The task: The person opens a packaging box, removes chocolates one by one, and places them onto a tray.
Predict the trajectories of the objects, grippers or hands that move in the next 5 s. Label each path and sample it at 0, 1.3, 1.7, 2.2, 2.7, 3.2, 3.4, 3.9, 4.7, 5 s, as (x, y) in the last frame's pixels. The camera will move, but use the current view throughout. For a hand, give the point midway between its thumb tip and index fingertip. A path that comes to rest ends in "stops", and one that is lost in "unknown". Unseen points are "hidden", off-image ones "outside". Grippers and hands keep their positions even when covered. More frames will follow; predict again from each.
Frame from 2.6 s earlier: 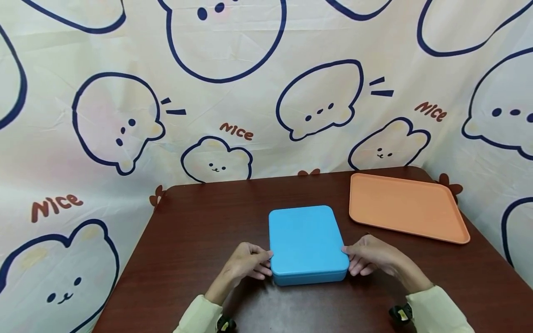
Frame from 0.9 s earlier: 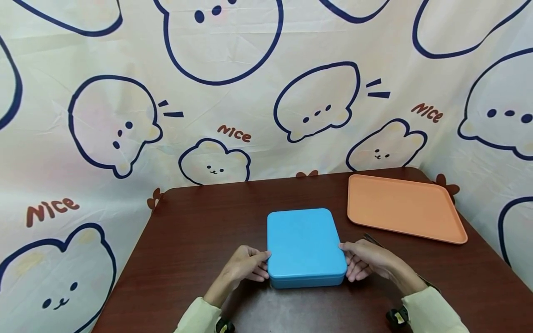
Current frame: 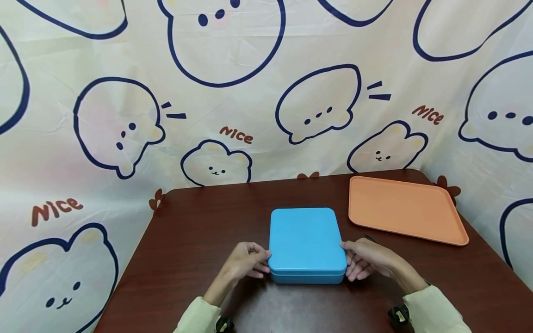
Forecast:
blue square tin lid: (306, 240) (306, 238) (306, 236) (306, 235) (307, 235) (308, 234) (308, 230) (309, 218) (304, 202) (301, 202)
blue chocolate box base: (307, 278) (309, 247) stops
left hand: (266, 255) (267, 250) (266, 245) (267, 237) (268, 237) (263, 232) (262, 228) (260, 217) (258, 207) (257, 204)
right hand: (337, 253) (335, 245) (335, 240) (334, 230) (331, 229) (335, 221) (335, 221) (336, 214) (337, 210) (335, 205)

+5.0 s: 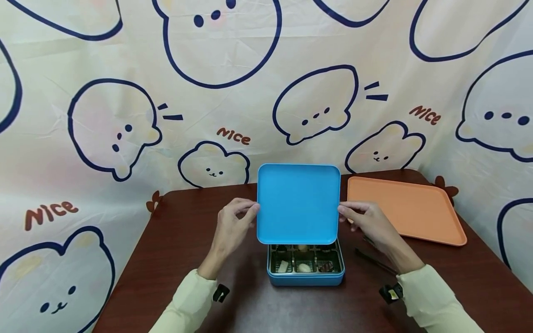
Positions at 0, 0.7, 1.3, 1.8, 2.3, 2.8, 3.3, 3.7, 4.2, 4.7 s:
blue square tin lid: (298, 203) (293, 204) (289, 209) (285, 204) (275, 201) (259, 196) (247, 197) (240, 200) (237, 204) (239, 207)
dark metal tongs: (380, 263) (380, 263) (380, 263) (380, 263) (380, 263) (380, 263) (380, 263) (380, 263) (395, 256) (397, 256)
left hand: (255, 205) (251, 204) (248, 207) (244, 206) (236, 204) (222, 204) (212, 208) (207, 211) (204, 214) (207, 215)
right hand: (332, 206) (324, 203) (320, 206) (323, 210) (337, 217) (353, 226) (366, 237) (371, 249) (376, 259) (381, 263)

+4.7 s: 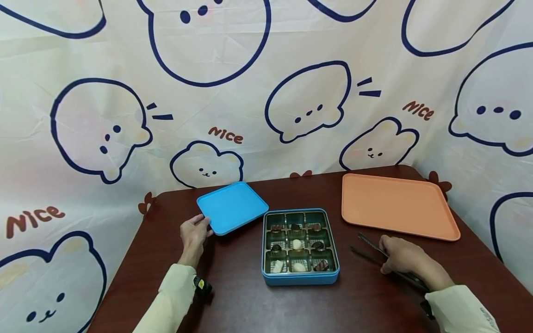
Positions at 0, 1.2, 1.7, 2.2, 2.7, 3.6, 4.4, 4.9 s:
dark metal tongs: (387, 261) (388, 260) (383, 248) (377, 235) (367, 223) (351, 216) (338, 213) (327, 212)
left hand: (200, 216) (203, 226) (204, 228) (205, 215) (242, 226) (258, 233) stops
right hand: (376, 261) (375, 256) (367, 243) (361, 232) (356, 220) (344, 217) (335, 215) (336, 220)

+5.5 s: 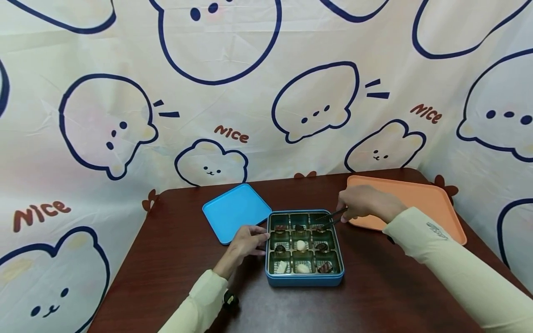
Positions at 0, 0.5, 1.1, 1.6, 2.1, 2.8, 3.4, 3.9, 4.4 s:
dark metal tongs: (340, 214) (335, 214) (332, 215) (332, 215) (332, 215) (336, 211) (345, 199) (361, 188) (374, 184)
brown rectangular chocolate: (318, 228) (318, 228) (318, 228) (318, 227) (318, 227) (318, 223) (327, 209) (344, 194) (359, 188)
right hand: (336, 222) (336, 222) (334, 221) (333, 221) (330, 220) (336, 217) (344, 204) (360, 191) (372, 188)

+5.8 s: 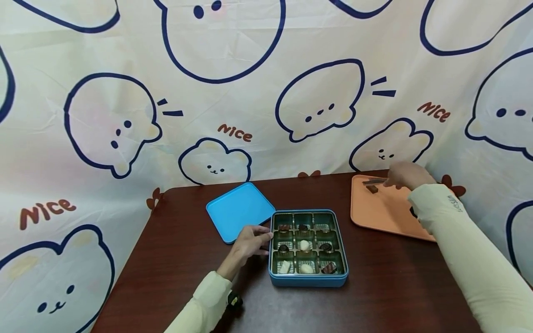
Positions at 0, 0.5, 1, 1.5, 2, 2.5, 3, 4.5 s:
dark metal tongs: (375, 183) (362, 180) (338, 189) (326, 201) (320, 211) stops

